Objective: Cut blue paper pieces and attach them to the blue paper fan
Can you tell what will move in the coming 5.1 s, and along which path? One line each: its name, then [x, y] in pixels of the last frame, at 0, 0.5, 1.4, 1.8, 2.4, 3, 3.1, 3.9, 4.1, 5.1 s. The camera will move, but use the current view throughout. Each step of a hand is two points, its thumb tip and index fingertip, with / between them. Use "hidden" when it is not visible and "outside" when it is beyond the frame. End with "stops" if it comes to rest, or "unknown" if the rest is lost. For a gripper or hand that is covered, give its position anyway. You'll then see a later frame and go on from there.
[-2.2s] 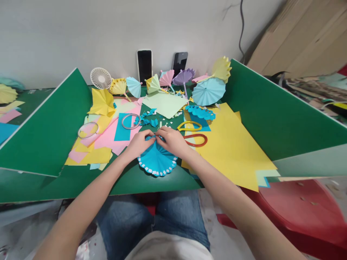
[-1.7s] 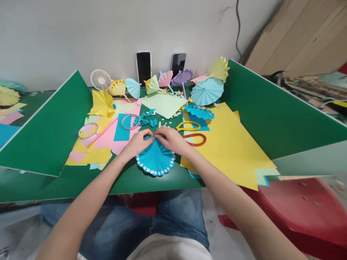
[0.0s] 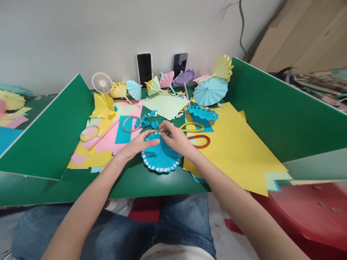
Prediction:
left hand: [159, 140]/[160, 133] [156, 137]/[157, 138] [156, 140]/[158, 139] [156, 140]/[158, 139] [156, 139]/[157, 139] [156, 139]/[157, 139] [156, 140]/[158, 139] [158, 141]/[159, 141] [158, 141]/[159, 140] [156, 138]/[157, 137]
right hand: [162, 134]/[158, 131] [158, 134]/[157, 135] [159, 135]/[158, 137] [159, 136]/[159, 137] [160, 134]/[159, 137] [160, 134]/[159, 137] [159, 135]/[160, 137] [162, 138]/[162, 138] [161, 136]/[162, 138] [160, 136]/[160, 135]

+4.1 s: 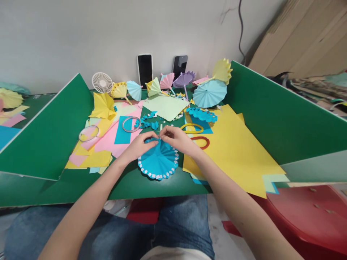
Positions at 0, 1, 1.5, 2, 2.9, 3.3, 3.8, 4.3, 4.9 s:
right hand: [161, 137]/[162, 139] [161, 137]/[160, 136] [158, 137]/[155, 138] [157, 136]/[154, 138] [162, 131]/[160, 135] [169, 126]/[167, 129] [158, 137]/[157, 135] [156, 137]/[155, 138] [157, 137]/[155, 139]

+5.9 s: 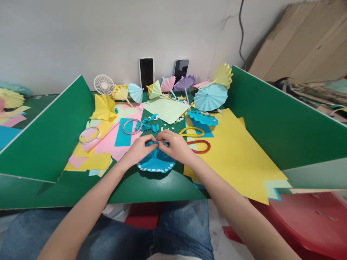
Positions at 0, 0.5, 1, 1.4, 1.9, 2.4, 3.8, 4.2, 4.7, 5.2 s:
round blue pleated paper fan with white tabs: [156, 157] [157, 160] [158, 161] [158, 161] [160, 158] [164, 159] [159, 160] [160, 161] [160, 161] [157, 159]
left hand: [157, 145]/[157, 145] [158, 145]/[158, 146] [159, 145]/[158, 145] [157, 143]/[160, 139] [154, 140]/[157, 136] [161, 143]/[160, 137] [156, 141]/[159, 141] stops
right hand: [160, 142]/[158, 144] [162, 143]/[160, 144] [164, 140]/[163, 141] [167, 130]/[170, 135] [158, 139]/[157, 138] [162, 138]/[160, 140] [159, 138]/[158, 138] [158, 140]/[156, 141] [161, 138]/[157, 141] [164, 134]/[162, 137]

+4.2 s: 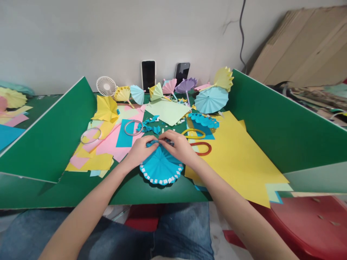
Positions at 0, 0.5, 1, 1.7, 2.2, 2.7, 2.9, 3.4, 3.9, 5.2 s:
right hand: [160, 141]/[158, 142] [162, 140]/[158, 143] [165, 136]/[163, 138] [170, 135]/[167, 136] [172, 130]/[167, 131] [160, 140]/[156, 141] [158, 142]/[156, 143] [158, 142]/[157, 143] [160, 142]/[158, 144] [169, 134]/[167, 137]

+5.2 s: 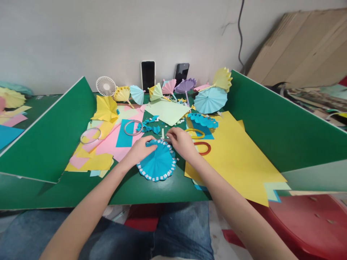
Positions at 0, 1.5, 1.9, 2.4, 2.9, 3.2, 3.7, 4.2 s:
right hand: [168, 134]/[166, 137] [159, 142]/[157, 144] [160, 142]/[158, 144] [163, 141]/[160, 143] [171, 134]/[170, 139] [170, 133]/[166, 134] [159, 141]/[158, 142] [159, 142]/[157, 143]

